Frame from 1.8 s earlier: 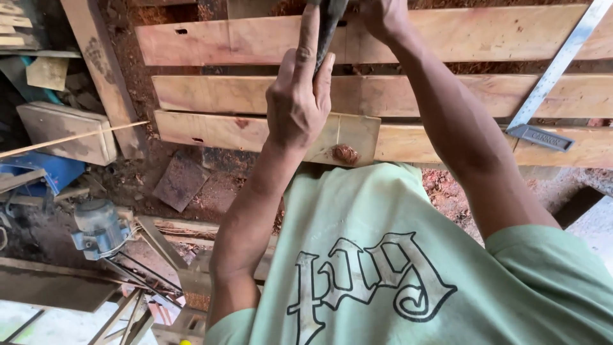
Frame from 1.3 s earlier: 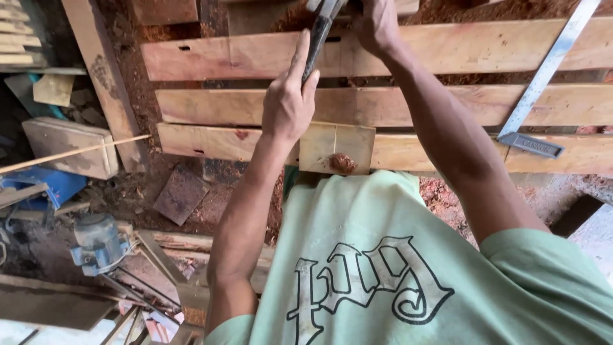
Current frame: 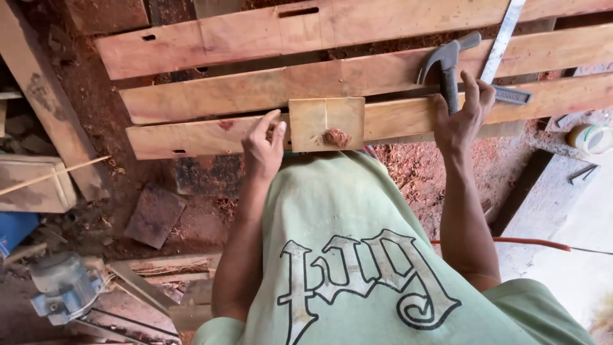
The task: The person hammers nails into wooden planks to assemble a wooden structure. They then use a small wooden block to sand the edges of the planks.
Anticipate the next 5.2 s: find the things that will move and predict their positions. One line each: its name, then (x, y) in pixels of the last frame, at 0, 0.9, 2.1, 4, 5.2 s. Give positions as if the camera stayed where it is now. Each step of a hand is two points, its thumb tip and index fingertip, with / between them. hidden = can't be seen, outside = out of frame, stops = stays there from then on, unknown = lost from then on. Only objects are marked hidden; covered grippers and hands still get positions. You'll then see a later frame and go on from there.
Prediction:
claw hammer: (448, 77) (443, 93) stops
wooden block with two nails: hidden outside outside outside (332, 18)
pointed wooden spreader stick: hidden hidden (171, 113) (152, 119) (148, 118)
left hand: (280, 122)/(279, 112) (266, 110)/(265, 99) (192, 126)/(210, 130) (166, 125)/(173, 135) (164, 125)/(170, 132)
right hand: (437, 97)/(462, 73) (474, 41)/(472, 42) (269, 141)/(265, 125) outside (349, 39)/(365, 12)

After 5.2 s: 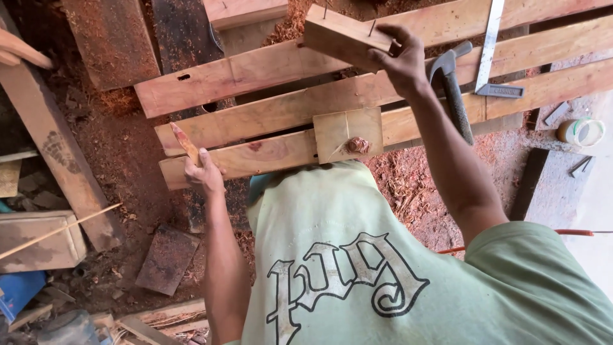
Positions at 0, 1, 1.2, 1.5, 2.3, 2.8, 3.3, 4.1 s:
wooden block with two nails: (347, 39) (367, 70) (399, 79) (402, 74) (371, 74) stops
square board with putty: (348, 135) (348, 135) (348, 135) (348, 135) (348, 135) (321, 127) (258, 101) (262, 98)
pointed wooden spreader stick: (186, 145) (187, 144) (186, 145) (186, 143) (288, 130) (275, 140) (241, 129) (260, 143)
left hand: (200, 149)/(205, 156) (202, 149)/(207, 155) (200, 149)/(204, 156) (200, 148)/(204, 154) (275, 146)/(280, 136) (260, 156)/(266, 138) (224, 151)/(234, 130) (248, 159)/(250, 139)
right hand: (367, 51)/(377, 29) (410, 37)/(404, 37) (423, 32)/(389, 39) (419, 29)/(384, 38) (392, 110)/(411, 97) (344, 156)/(347, 147) (283, 128)/(288, 122) (289, 124)/(290, 117)

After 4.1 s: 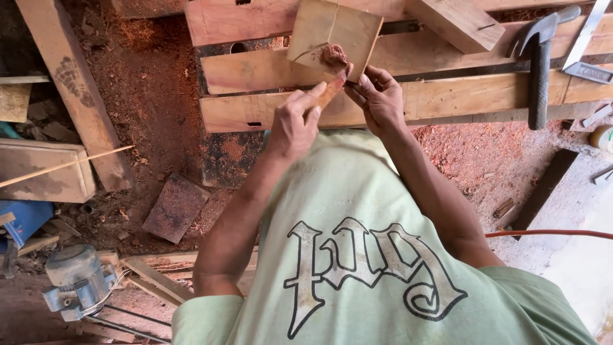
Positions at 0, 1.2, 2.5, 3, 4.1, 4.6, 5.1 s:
wooden block with two nails: (457, 22) (458, 13) (463, 13) (465, 14) (461, 17) (456, 11) (453, 7)
square board with putty: (335, 38) outside stops
pointed wooden spreader stick: (331, 89) outside outside outside outside outside (441, 4)
left hand: (314, 106)/(321, 83) (407, 14)/outside (393, 8)/outside (395, 0)/outside outside (395, 7)/outside (409, 21)/outside
right hand: (360, 74)/(360, 67) (475, 44)/(499, 23) (480, 44)/(503, 16) (484, 43)/(506, 14) (481, 48)/(504, 13) (472, 40)/(497, 8) (467, 40)/(495, 3)

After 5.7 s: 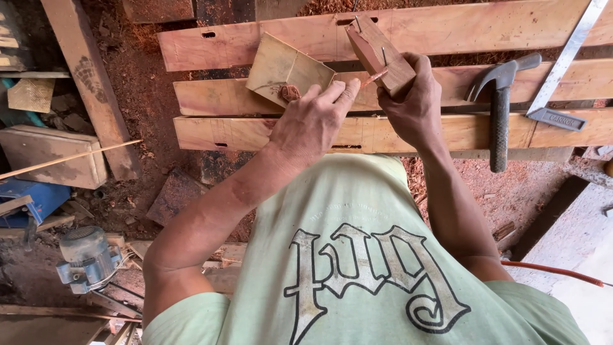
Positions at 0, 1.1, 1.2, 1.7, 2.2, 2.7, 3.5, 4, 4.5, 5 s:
wooden block with two nails: (380, 56) (379, 53) (379, 54) (400, 64) (410, 99) (403, 116) (411, 119) (400, 101) (352, 117) (351, 118)
pointed wooden spreader stick: (368, 81) (368, 81) (369, 88) (322, 75) (377, 72) (382, 70) (378, 79) (349, 142) (290, 109) (301, 120)
left hand: (333, 97)/(355, 76) (333, 98)/(354, 81) (340, 104)/(356, 86) (307, 95)/(317, 73) (358, 96)/(372, 67) (349, 91)/(373, 70) (337, 89)/(365, 72) (318, 134)/(351, 123) (269, 133)/(282, 112) (282, 142)/(296, 123)
right hand: (381, 91)/(400, 61) (379, 92)/(399, 58) (379, 91)/(398, 59) (412, 83)/(448, 49) (418, 76)/(388, 70) (405, 82)/(377, 93) (419, 73)/(392, 88) (410, 63)/(380, 78) (354, 86)/(332, 96) (354, 84)/(337, 99)

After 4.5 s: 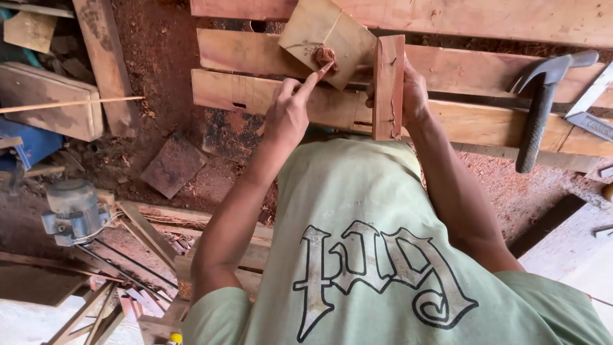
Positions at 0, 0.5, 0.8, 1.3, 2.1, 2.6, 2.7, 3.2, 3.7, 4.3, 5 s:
wooden block with two nails: (389, 88) (384, 91) (395, 100) (414, 98) (422, 101) (421, 92) (421, 91) (422, 85) (428, 76) (425, 70) (425, 61)
pointed wooden spreader stick: (323, 71) (331, 86) (347, 77) (398, 63) (396, 44) (399, 79) (400, 85) (404, 116) (397, 131) (397, 110) (381, 134)
left hand: (296, 95)/(314, 73) (307, 107)/(325, 89) (327, 93)/(342, 71) (375, 91)/(392, 58) (350, 63)/(382, 40) (350, 86)/(387, 72) (350, 90)/(389, 77) (358, 117)/(395, 106) (363, 131)/(397, 122) (362, 119)/(392, 107) (356, 129)/(382, 117)
right hand: (399, 54)/(372, 62) (395, 54)/(373, 69) (410, 58)/(378, 74) (426, 54)/(394, 74) (434, 49)/(405, 72) (431, 44)/(403, 69) (428, 49)/(404, 69) (428, 48)/(407, 63) (430, 51)/(407, 58) (442, 36)/(410, 50) (464, 33)/(433, 43)

